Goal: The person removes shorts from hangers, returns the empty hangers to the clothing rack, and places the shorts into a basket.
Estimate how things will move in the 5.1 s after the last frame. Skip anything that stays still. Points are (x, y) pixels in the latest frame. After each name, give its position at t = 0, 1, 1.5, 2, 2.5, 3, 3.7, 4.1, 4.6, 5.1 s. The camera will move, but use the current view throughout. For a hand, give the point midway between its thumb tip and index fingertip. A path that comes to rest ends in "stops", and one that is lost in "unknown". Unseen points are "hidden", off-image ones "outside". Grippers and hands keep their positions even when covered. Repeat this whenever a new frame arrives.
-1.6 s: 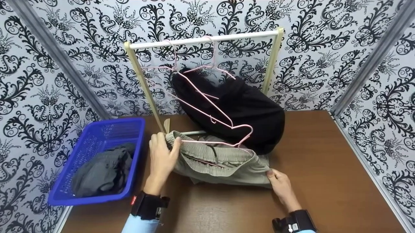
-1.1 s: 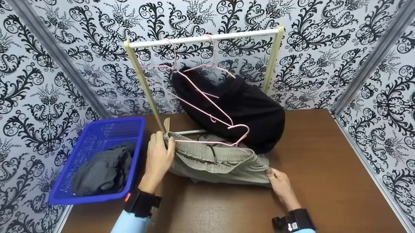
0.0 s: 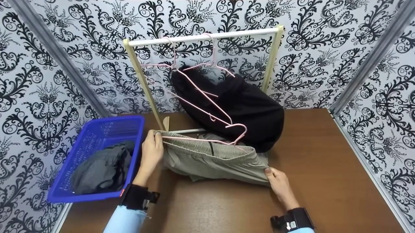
left hand: (160, 136) (160, 140) (166, 140) (166, 148) (160, 149) (163, 154) (164, 158) (163, 155) (166, 150) (170, 147)

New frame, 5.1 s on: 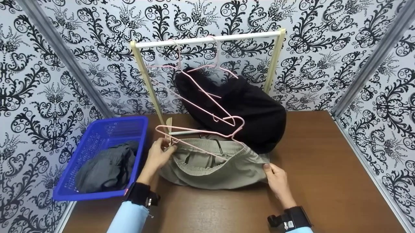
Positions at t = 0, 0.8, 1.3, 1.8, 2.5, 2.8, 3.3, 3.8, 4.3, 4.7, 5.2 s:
pink wire hanger: (219, 144) (216, 143) (214, 142) (212, 139) (210, 140) (211, 140) (211, 142) (210, 142) (210, 142) (208, 142) (206, 142)
left hand: (173, 147) (177, 142) (198, 133) (214, 130) (221, 136) (223, 138) (224, 139) (222, 140) (222, 140) (219, 139) (215, 138)
right hand: (269, 171) (266, 168) (265, 165) (265, 161) (264, 162) (265, 163) (265, 162) (262, 155) (262, 157) (267, 156) (271, 157)

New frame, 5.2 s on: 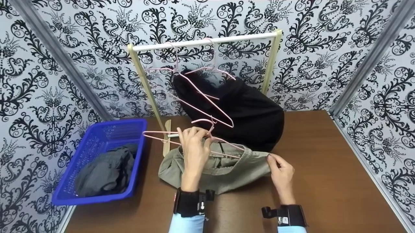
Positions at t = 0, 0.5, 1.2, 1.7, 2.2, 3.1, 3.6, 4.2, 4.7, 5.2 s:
pink wire hanger: (205, 144) (202, 144) (200, 145) (199, 146) (200, 146) (211, 149) (214, 150) (213, 145) (216, 135) (218, 122)
left hand: (214, 139) (209, 139) (206, 139) (206, 139) (206, 138) (214, 142) (219, 143) (219, 134) (204, 128) (193, 128)
right hand: (270, 157) (274, 160) (277, 166) (278, 169) (278, 170) (283, 152) (268, 162) (268, 167) (269, 163) (270, 152)

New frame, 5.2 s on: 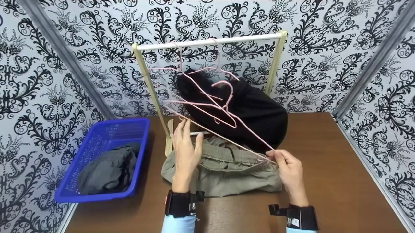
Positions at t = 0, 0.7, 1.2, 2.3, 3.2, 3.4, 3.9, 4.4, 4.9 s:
pink wire hanger: (221, 122) (213, 106) (206, 98) (192, 89) (183, 90) (184, 90) (183, 93) stops
right hand: (273, 154) (269, 137) (263, 128) (241, 115) (230, 111) (230, 111) (229, 112) (229, 116) (245, 122)

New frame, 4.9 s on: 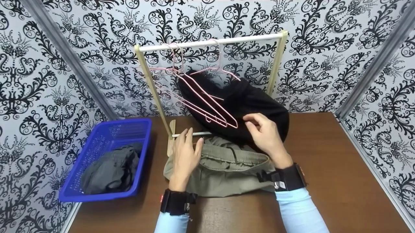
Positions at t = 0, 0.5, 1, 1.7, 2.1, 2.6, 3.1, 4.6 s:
left hand: (197, 135) (202, 138) (207, 144) (215, 158) (221, 164) (226, 164) (230, 161) (237, 166)
right hand: (247, 122) (259, 130) (262, 140) (262, 149) (263, 151) (265, 152) (262, 154) (251, 158)

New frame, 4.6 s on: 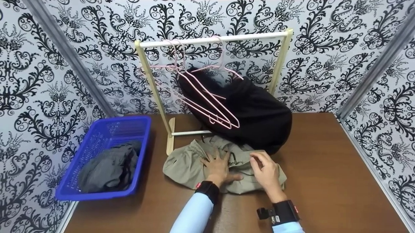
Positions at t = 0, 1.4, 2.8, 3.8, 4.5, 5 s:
khaki shorts: (222, 167) (216, 169) (207, 163) (197, 150) (183, 141) (170, 139)
left hand: (238, 165) (223, 174) (200, 159) (183, 149) (168, 142) (153, 140)
right hand: (252, 158) (249, 161) (248, 164) (245, 159) (243, 158) (241, 156)

